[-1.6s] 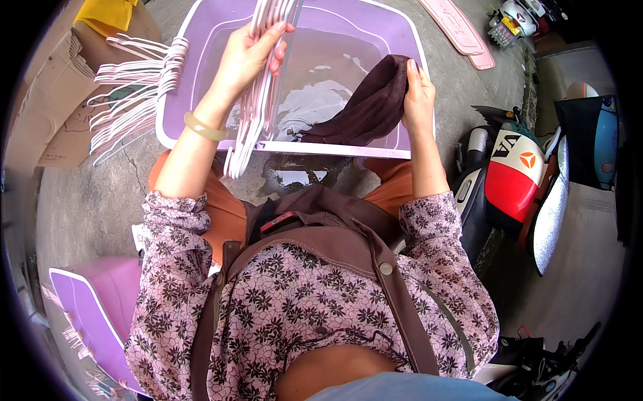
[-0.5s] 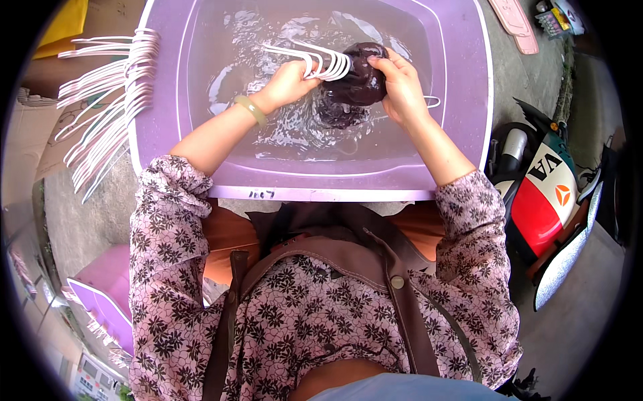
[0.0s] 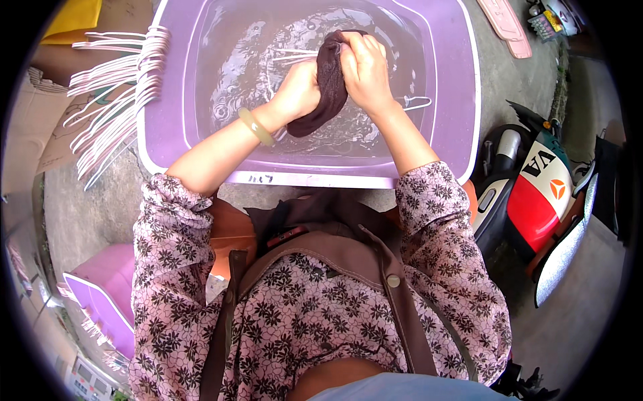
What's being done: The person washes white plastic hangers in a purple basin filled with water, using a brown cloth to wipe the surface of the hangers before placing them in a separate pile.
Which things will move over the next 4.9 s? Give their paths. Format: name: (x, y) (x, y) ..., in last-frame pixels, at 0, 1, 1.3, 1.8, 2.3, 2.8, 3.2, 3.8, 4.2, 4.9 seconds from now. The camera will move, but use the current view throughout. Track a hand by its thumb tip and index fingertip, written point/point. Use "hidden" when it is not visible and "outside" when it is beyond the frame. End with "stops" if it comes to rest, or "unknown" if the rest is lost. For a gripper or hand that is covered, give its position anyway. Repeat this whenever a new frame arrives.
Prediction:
bunch of white plastic hangers: (299, 57) (322, 42) (312, 77) (331, 82) (348, 65) (318, 57) (324, 61) (289, 62) (294, 58) (292, 31)
dark brown cloth: (328, 82) (320, 101) (329, 86) (334, 85) (320, 103) (315, 115) (319, 104) (365, 102) (342, 112) (341, 109)
left hand: (336, 84)/(338, 78) outside outside outside outside outside (347, 53)/(350, 74) outside/(281, 18) (291, 8)/(301, 28) (310, 23)/(319, 31)
right hand: (344, 48)/(339, 39) (330, 86)/(312, 61) (331, 84)/(340, 58) (330, 78)/(340, 48) (311, 100)/(308, 86) (308, 118)/(298, 109) (316, 108)/(307, 98) (396, 80)/(390, 72) (340, 104)/(358, 63) (347, 82)/(337, 68)

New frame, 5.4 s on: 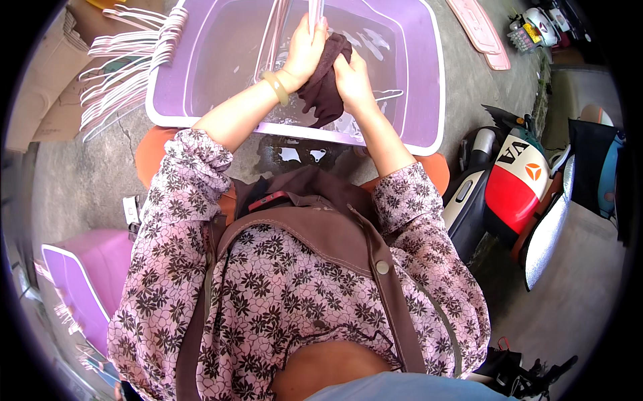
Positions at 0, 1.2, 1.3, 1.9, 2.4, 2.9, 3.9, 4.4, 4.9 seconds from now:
bunch of white plastic hangers: (309, 20) (261, 57) (263, 60) (260, 54) (270, 41) (280, 37) (292, 40) (292, 32) (294, 41)
dark brown cloth: (325, 80) (321, 91) (321, 93) (289, 65) (299, 67) (295, 74) (314, 75) (297, 77) (339, 58)
left hand: (326, 20)/(325, 26) (252, 34)/(257, 29) (253, 35)/(258, 31) (271, 36)/(278, 38) (286, 30)/(293, 31) (299, 37)/(309, 41) (307, 43)/(310, 40) (308, 37)/(308, 38) (315, 26)/(320, 32)
right hand: (335, 48)/(327, 42) (314, 101)/(307, 94) (318, 84)/(314, 75) (293, 52)/(291, 25) (298, 55)/(302, 34) (301, 59)/(298, 38) (317, 60)/(317, 38) (298, 87)/(301, 50) (372, 28)/(359, 28)

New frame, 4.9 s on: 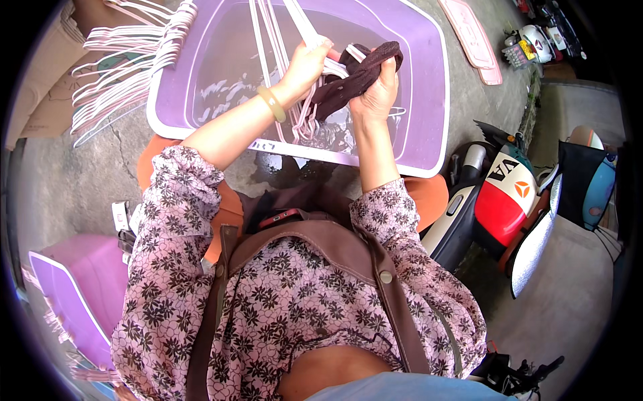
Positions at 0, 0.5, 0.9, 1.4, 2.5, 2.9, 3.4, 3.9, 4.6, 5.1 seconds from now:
bunch of white plastic hangers: (306, 55) (303, 57) (292, 68) (286, 66) (298, 58) (292, 61) (292, 66) (291, 75) (274, 54) (282, 53)
dark brown cloth: (355, 80) (378, 83) (347, 95) (333, 97) (339, 52) (343, 60) (325, 84) (319, 81) (321, 96) (321, 97)
left hand: (330, 42)/(334, 48) (308, 35)/(318, 44) (277, 35)/(293, 37) (281, 44)/(295, 44) (319, 51)/(329, 42) (308, 53)/(307, 46) (283, 36)/(300, 37) (285, 48)/(301, 48) (277, 30)/(284, 35) (297, 54)/(298, 50)
right hand: (391, 54)/(377, 51) (445, 74)/(431, 62) (345, 70)/(348, 68) (336, 87)/(333, 81) (333, 30)/(327, 35) (352, 25)/(350, 31) (322, 108)/(319, 90) (325, 102)/(308, 88) (337, 88)/(331, 80) (332, 86)/(328, 76)

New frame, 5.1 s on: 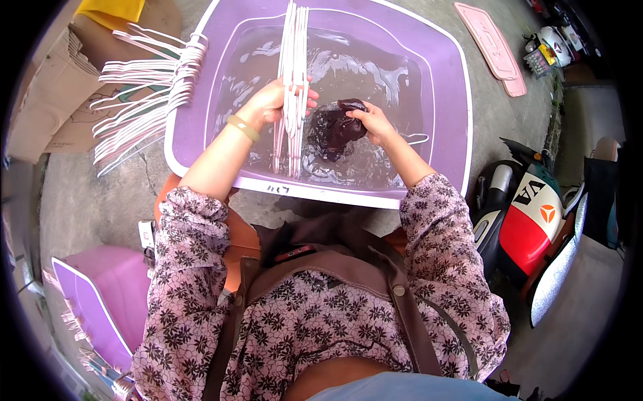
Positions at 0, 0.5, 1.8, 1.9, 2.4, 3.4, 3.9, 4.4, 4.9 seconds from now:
bunch of white plastic hangers: (294, 85) (312, 104) (276, 88) (279, 88) (303, 122) (305, 68) (308, 78) (336, 91) (355, 88)
dark brown cloth: (340, 126) (306, 45) (355, 161) (361, 156) (297, 82) (342, 136) (335, 158) stops
left hand: (309, 87)/(311, 81) (335, 117)/(328, 116) (265, 36)/(266, 55) (269, 40)/(275, 55) (289, 67)/(305, 64) (311, 55)/(322, 57) (307, 59)/(327, 51) (302, 51)/(334, 68) (338, 134)/(347, 109)
right hand: (349, 115)/(346, 105) (300, 64)/(294, 42) (345, 139)/(349, 131) (361, 139)/(363, 129) (291, 92)/(297, 58) (345, 127)/(351, 106) (307, 128)/(308, 124) (333, 65)/(323, 61) (370, 58)/(364, 52)

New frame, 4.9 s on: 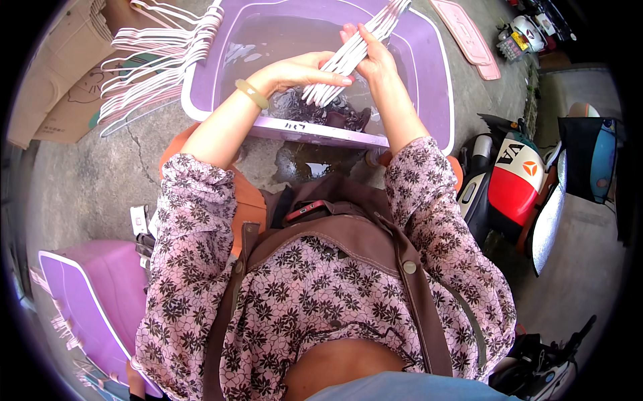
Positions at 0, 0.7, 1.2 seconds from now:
bunch of white plastic hangers: (354, 52) (352, 80) (356, 24)
left hand: (347, 84)/(349, 68) (369, 74)/(354, 53) (338, 61)/(322, 29)
right hand: (363, 29)/(357, 26) (348, 44)/(331, 36) (351, 7)/(337, 8)

